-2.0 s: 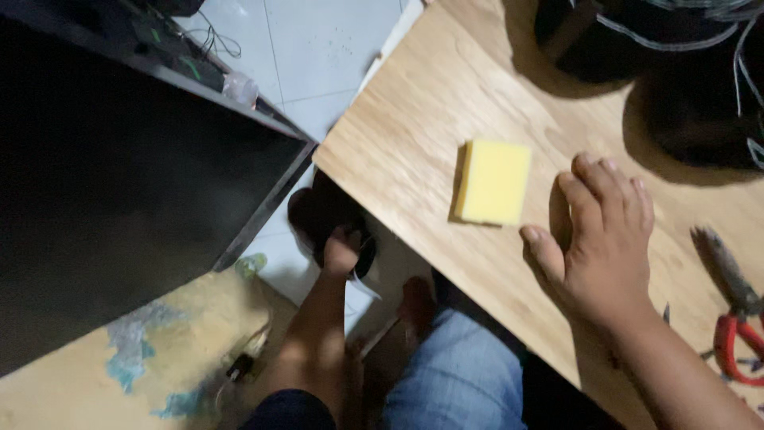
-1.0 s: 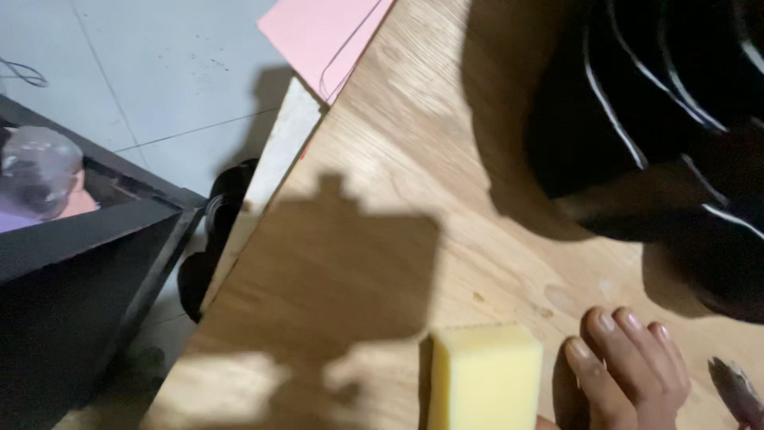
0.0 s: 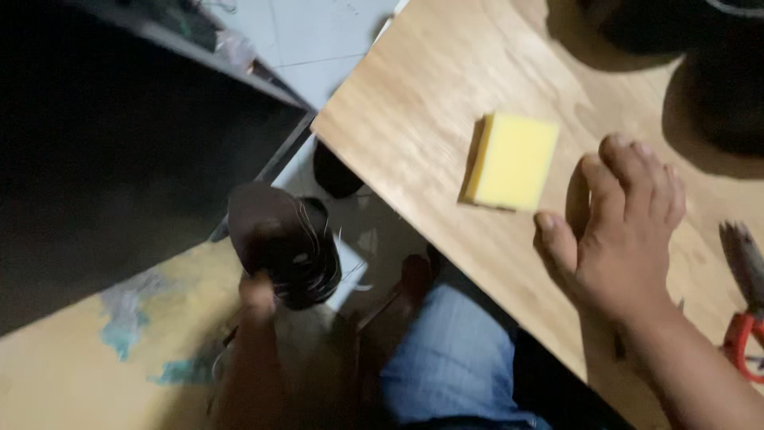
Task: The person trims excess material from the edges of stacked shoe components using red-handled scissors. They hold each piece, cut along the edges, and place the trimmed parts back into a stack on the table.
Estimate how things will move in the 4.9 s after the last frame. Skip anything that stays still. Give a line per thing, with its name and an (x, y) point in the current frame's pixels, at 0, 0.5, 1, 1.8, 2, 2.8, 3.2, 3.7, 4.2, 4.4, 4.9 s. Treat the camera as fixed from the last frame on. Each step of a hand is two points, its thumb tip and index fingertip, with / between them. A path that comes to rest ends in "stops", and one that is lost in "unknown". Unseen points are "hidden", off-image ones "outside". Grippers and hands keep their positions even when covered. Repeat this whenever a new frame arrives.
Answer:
stack of black and brown shoe uppers: (284, 245) (207, 290) (734, 305) outside outside outside outside stops
red-handled scissors: (747, 308) (747, 308) (747, 308) (747, 308) (747, 308) (747, 308) (747, 308) outside outside outside outside
left hand: (266, 251)/(266, 248) (165, 318)/(209, 286) outside/(736, 338) outside outside outside unknown
right hand: (545, 220)/(592, 162) (613, 324)/(682, 253) outside outside outside outside unknown

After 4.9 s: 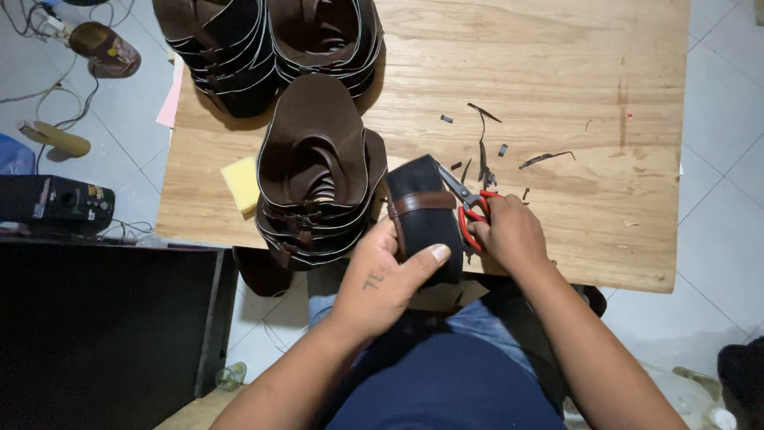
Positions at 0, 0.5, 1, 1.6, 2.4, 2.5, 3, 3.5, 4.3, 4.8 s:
red-handled scissors: (470, 203) (471, 202) (471, 202) (471, 202) (469, 200) (468, 200) (472, 265) (469, 273) stops
black shoe upper with brown lining: (424, 217) (430, 219) (435, 224) (430, 223) (389, 203) (389, 201) (389, 191) (393, 196) (387, 189) (406, 197)
left hand: (441, 253)/(446, 219) (444, 247)/(446, 214) (446, 250)/(450, 217) (443, 249)/(447, 218) (405, 232)/(401, 199) (405, 227)/(399, 195) (411, 212)/(398, 176) (414, 217)/(401, 184) (409, 212)/(397, 177) (425, 223)/(417, 191)
right hand: (472, 225)/(491, 212) outside/(512, 410) outside (480, 417)/(460, 387) (472, 224)/(491, 207) (473, 224)/(493, 211) (473, 295)/(457, 280) (476, 298)/(455, 292) (488, 292)/(456, 294) (484, 290)/(455, 296)

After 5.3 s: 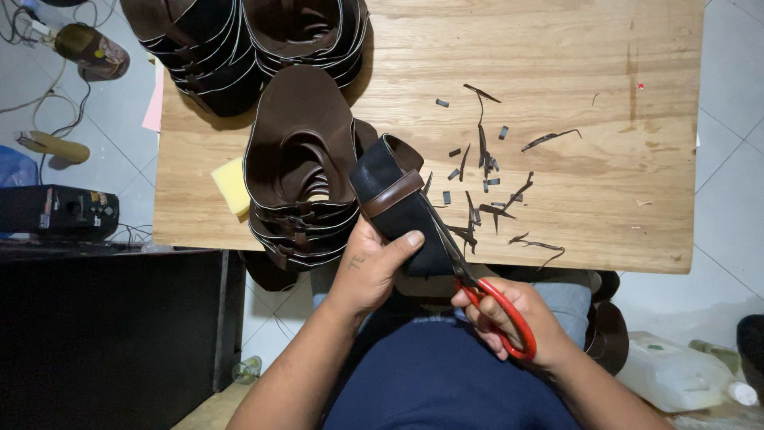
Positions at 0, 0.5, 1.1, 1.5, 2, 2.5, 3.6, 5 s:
red-handled scissors: (472, 283) (474, 290) (471, 281) (468, 280) (541, 213) (460, 282) (477, 288) (491, 283)
black shoe upper with brown lining: (398, 205) (398, 207) (393, 196) (395, 201) (433, 202) (415, 205) (410, 225) (416, 224)
left hand: (417, 235)/(411, 195) (402, 225)/(394, 188) (400, 215)/(398, 183) (403, 222)/(397, 189) (443, 249)/(452, 217) (441, 240)/(435, 206) (423, 237)/(403, 193) (433, 240)/(420, 195)
right hand: (485, 294)/(459, 304) (498, 299)/(458, 317) (490, 289)/(458, 308) (483, 293)/(463, 307) (481, 252)/(506, 222) (464, 289)/(473, 261) (477, 308)/(462, 303) (484, 310)/(476, 286)

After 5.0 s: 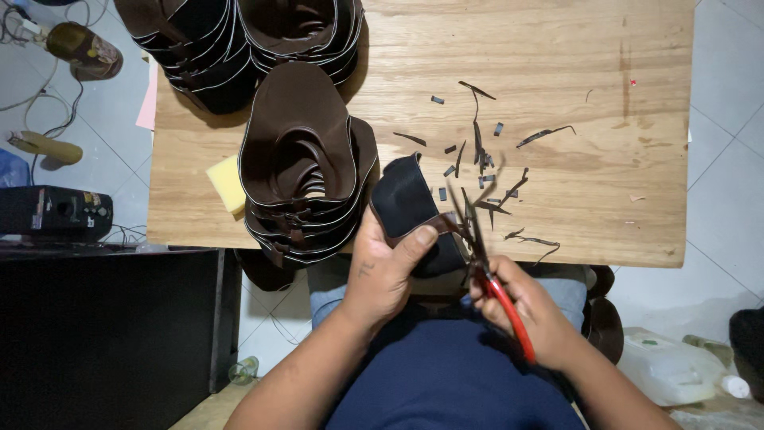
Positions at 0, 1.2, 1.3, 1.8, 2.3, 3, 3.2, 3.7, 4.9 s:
red-handled scissors: (487, 275) (535, 236) (535, 229) (403, 34) (372, 187) (529, 126) (562, 158) (509, 242) (470, 292)
black shoe upper with brown lining: (413, 215) (441, 204) (443, 195) outside (402, 28) stops
black shoe upper with brown lining: hidden hidden hidden (285, 132) (320, 125) (437, 126) (430, 189) (404, 222) (361, 213)
left hand: (429, 231)/(416, 187) (452, 269)/(458, 231) (455, 273)/(454, 233) (262, 169)/(228, 157) (281, 186)/(270, 170) (383, 258)/(358, 191) (430, 275)/(427, 229) (424, 259)/(422, 217) (391, 221)/(370, 194)
right hand: (481, 302)/(473, 279) (487, 286)/(502, 244) (488, 269)/(510, 237) (422, 69)/(424, 34) (369, 203)/(370, 175) (475, 178)/(470, 138) (517, 203)/(510, 172) (495, 281)/(490, 246) (475, 320)/(464, 308)

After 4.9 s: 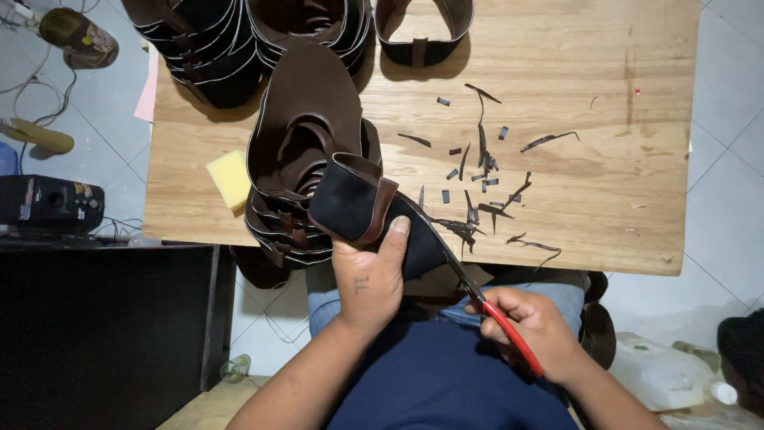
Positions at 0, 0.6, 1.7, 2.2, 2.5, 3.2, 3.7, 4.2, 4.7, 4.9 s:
red-handled scissors: (476, 296) (476, 298) (477, 292) (560, 244) (528, 231) (489, 289) (489, 296) (498, 301) (490, 295) (492, 294)
black shoe upper with brown lining: (374, 215) (381, 214) (393, 206) (437, 204) (427, 204) (389, 206) (386, 200) (383, 197) (399, 218) (403, 218)
left hand: (404, 224)/(383, 195) (410, 232)/(402, 200) (389, 218)/(392, 185) (458, 259)/(461, 227) (446, 257)/(449, 227) (406, 224)/(400, 188) (401, 226)/(396, 192) (399, 225)/(392, 191) (407, 231)/(399, 195) (411, 231)/(403, 197)
right hand: (481, 325)/(470, 312) (480, 324)/(467, 314) (485, 319)/(467, 314) (498, 266)/(526, 232) (473, 258)/(502, 227) (483, 328)/(474, 292) (497, 329)/(496, 319) (509, 331)/(504, 323) (493, 321)/(481, 313) (499, 319)/(484, 316)

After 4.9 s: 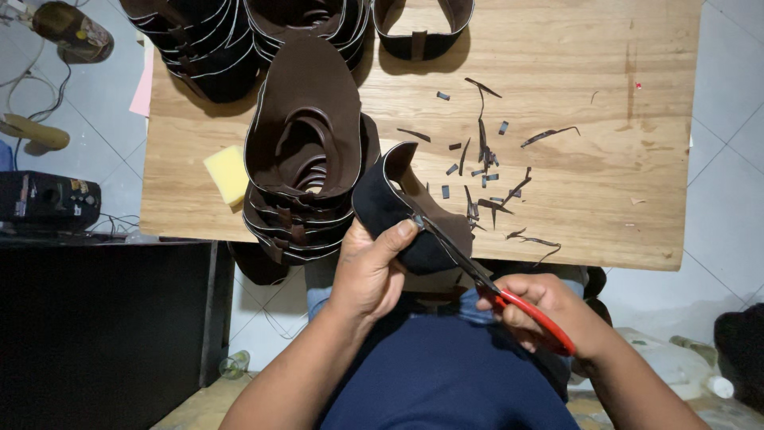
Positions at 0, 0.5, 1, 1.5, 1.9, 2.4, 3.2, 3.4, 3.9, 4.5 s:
red-handled scissors: (493, 289) (488, 289) (486, 285) (480, 282) (478, 280) (491, 285) (490, 287) (519, 259) (559, 233) (507, 291)
black shoe upper with brown lining: (403, 213) (403, 209) (419, 219) (421, 224) (427, 231) (417, 217) (423, 221) (429, 222) (433, 242) (368, 144)
left hand: (411, 226)/(403, 191) (412, 224)/(404, 188) (428, 238)/(421, 199) (435, 243)/(427, 204) (442, 252)/(434, 212) (435, 237)/(429, 200) (444, 235)/(439, 206) (438, 253)/(439, 209) (427, 255)/(436, 211) (393, 258)/(398, 224)
right hand: (500, 314)/(484, 311) (488, 319)/(482, 304) (484, 311)/(480, 295) (478, 309)/(474, 290) (474, 305)/(474, 285) (486, 313)/(477, 279) (488, 320)/(484, 302) (500, 291)/(498, 267) (503, 269)/(526, 234) (497, 345)/(504, 288)

